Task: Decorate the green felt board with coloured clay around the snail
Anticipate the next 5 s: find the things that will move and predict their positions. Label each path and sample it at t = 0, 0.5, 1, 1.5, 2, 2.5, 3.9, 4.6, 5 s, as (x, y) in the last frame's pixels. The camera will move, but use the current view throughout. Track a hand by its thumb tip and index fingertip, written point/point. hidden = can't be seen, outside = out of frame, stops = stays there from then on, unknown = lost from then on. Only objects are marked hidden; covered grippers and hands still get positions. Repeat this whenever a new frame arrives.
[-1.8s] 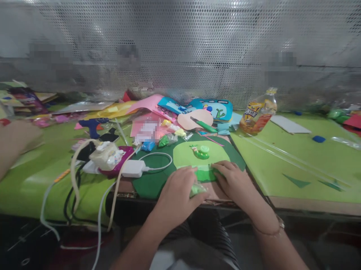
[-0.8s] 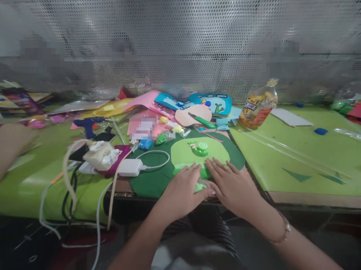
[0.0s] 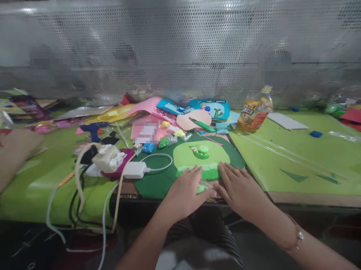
left hand: (214, 191)/(203, 169) (215, 193)/(205, 167) (212, 190)/(203, 169) (211, 191)/(203, 169) (211, 191)/(203, 170) (212, 192)/(203, 170) (212, 192)/(204, 170) (213, 192)/(205, 169) (217, 199)/(209, 182)
right hand: (219, 183)/(218, 166) (208, 182)/(202, 165) (215, 184)/(213, 165) (222, 171)/(215, 162) (224, 175)/(212, 161) (220, 179)/(214, 166) (221, 173)/(210, 162) (228, 178)/(213, 161) (220, 183)/(207, 166)

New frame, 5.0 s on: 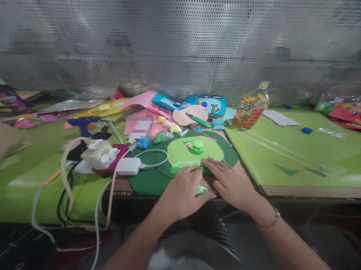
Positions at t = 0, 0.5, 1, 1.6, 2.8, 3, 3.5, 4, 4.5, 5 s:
left hand: (213, 195)/(204, 178) (212, 193)/(203, 184) (211, 193)/(203, 170) stops
right hand: (215, 179)/(203, 162) (207, 178)/(196, 163) (215, 165)/(205, 155) (213, 176)/(206, 162) (217, 181)/(209, 165) (219, 178)/(211, 163) (223, 171)/(216, 162) (212, 173)/(202, 163) (216, 172)/(206, 163) (215, 169)/(206, 161)

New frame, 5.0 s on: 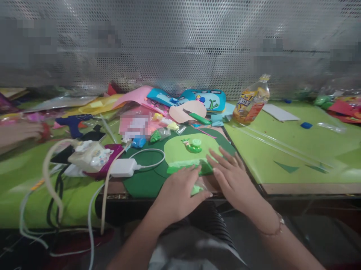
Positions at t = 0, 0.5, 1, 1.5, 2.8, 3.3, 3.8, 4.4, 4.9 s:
small plastic bag of light green clay: (196, 190) (180, 191) (179, 191) (179, 190) (178, 189) (177, 188) (189, 187) stops
left hand: (208, 192)/(202, 168) (190, 193)/(185, 176) (187, 193)/(184, 174) (188, 194)/(184, 175) (188, 192)/(184, 176) (186, 188)/(182, 177) (196, 189)/(188, 171) (197, 190)/(191, 171) (199, 191)/(192, 172)
right hand: (214, 169)/(205, 160) (199, 182)/(193, 167) (203, 181)/(200, 166) (198, 180)/(193, 165) (204, 175)/(196, 168) (227, 167)/(222, 158) (199, 173)/(193, 163) (207, 170)/(200, 161) (202, 171)/(199, 159)

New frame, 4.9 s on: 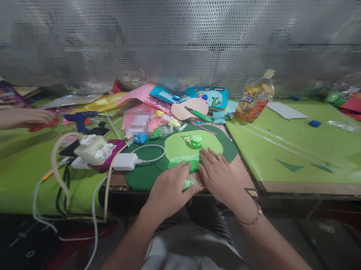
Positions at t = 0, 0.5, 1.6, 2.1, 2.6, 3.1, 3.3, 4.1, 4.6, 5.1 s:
small plastic bag of light green clay: (188, 183) (189, 183) (188, 203) (186, 183) stops
left hand: (197, 186)/(191, 167) (196, 185)/(191, 167) (202, 214)/(188, 195) (195, 189)/(190, 172) (194, 189)/(189, 176) (193, 187)/(189, 175) (193, 187)/(190, 177) (194, 188)/(190, 171) (194, 188)/(190, 175) (192, 187)/(189, 169)
right hand: (201, 167)/(199, 155) (201, 167)/(192, 162) (220, 167)/(212, 167) (203, 158)/(200, 162) (200, 170)/(193, 157) (209, 169)/(203, 155) (214, 168)/(207, 155) (206, 169)/(198, 155) (205, 171)/(193, 154) (211, 165)/(201, 157)

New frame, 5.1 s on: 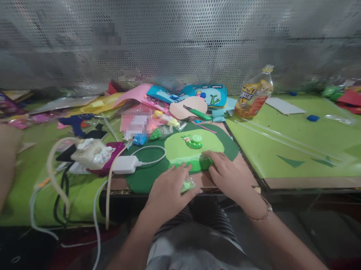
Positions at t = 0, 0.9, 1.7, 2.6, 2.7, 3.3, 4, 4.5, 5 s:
left hand: (195, 187)/(192, 168) (196, 187)/(192, 170) (196, 188)/(193, 173) (197, 189)/(192, 174) (196, 189)/(192, 174) (196, 188)/(191, 171) (198, 189)/(192, 178) (195, 188)/(192, 173) (195, 186)/(190, 171)
right hand: (213, 164)/(203, 156) (205, 172)/(193, 153) (209, 167)/(198, 157) (204, 170)/(194, 155) (203, 172)/(192, 156) (203, 174)/(190, 157) (203, 169)/(194, 158) (217, 168)/(208, 163) (217, 164)/(208, 158)

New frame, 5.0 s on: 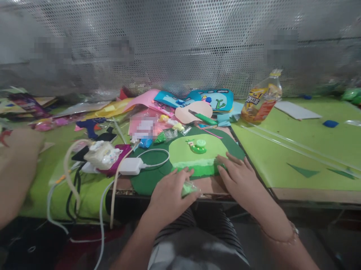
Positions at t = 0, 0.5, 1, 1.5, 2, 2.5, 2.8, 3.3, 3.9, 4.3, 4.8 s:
small plastic bag of light green clay: (190, 189) (181, 188) (183, 205) (193, 200) (184, 195) (184, 196) (183, 197) (187, 198) (190, 206) (191, 204) (192, 208)
left hand: (197, 192)/(193, 177) (186, 192)/(179, 186) (191, 209)/(189, 198) (189, 191)/(193, 191) (181, 183)/(184, 186) (181, 184)/(183, 187) (181, 183)/(184, 183) (183, 188)/(186, 189) (186, 192)/(190, 196) (188, 194)/(192, 190) (188, 196)/(193, 202)
right hand: (220, 171)/(211, 164) (195, 194)/(192, 193) (198, 206)/(201, 209) (204, 191)/(202, 190) (197, 184)/(190, 172) (193, 187)/(188, 169) (194, 186)/(188, 168) (196, 189)/(189, 188) (201, 192)/(189, 191) (203, 194)/(192, 193) (204, 194)/(196, 201)

